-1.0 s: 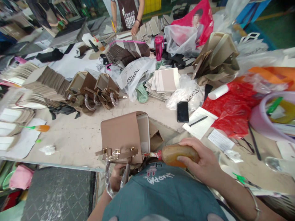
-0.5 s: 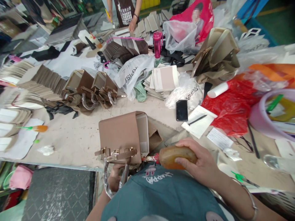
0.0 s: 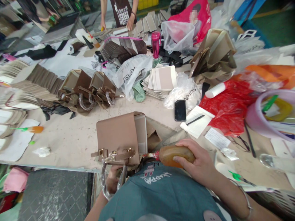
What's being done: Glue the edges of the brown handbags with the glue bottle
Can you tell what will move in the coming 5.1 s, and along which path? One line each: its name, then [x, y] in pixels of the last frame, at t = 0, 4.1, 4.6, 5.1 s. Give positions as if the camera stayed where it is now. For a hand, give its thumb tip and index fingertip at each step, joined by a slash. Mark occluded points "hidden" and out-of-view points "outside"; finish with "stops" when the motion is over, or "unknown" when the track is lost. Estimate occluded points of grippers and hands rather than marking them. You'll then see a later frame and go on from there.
brown handbag with wrapped handles: [121, 140] hidden [117, 125] [119, 121]
amber glue bottle with red cap: [174, 155] [167, 131] [167, 122] [167, 130]
right hand: [176, 155]/[177, 146] [168, 136]/[169, 128] [168, 127]/[169, 120] [168, 131]/[169, 125]

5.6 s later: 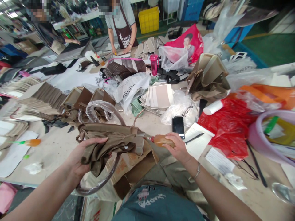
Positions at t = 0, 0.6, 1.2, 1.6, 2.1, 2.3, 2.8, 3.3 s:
brown handbag with wrapped handles: [111, 141] [111, 141] [112, 142] [114, 136] [117, 132] [117, 131] [118, 130] [118, 128]
amber glue bottle with red cap: [162, 141] [162, 145] [162, 150] [166, 139] [169, 130] [169, 126] stops
left hand: [107, 142]/[109, 140] [106, 144]/[108, 142] [106, 144]/[108, 143] [110, 135]/[112, 134] [111, 129]/[112, 128] unknown
right hand: [165, 145]/[166, 138] [163, 144]/[164, 139] [164, 151]/[164, 144] [168, 143]/[170, 136] [171, 135]/[175, 126] [170, 131]/[176, 123] [169, 132]/[175, 123] [168, 131]/[173, 123]

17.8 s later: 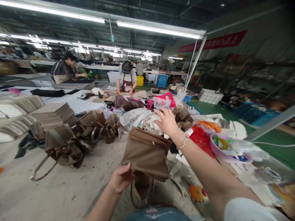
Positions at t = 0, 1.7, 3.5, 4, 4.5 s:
brown handbag with wrapped handles: [147, 157] [157, 160] [151, 163] [152, 160] [153, 157]
left hand: [132, 164]/[135, 161] [152, 171]/[152, 165] [160, 173]/[153, 166] unknown

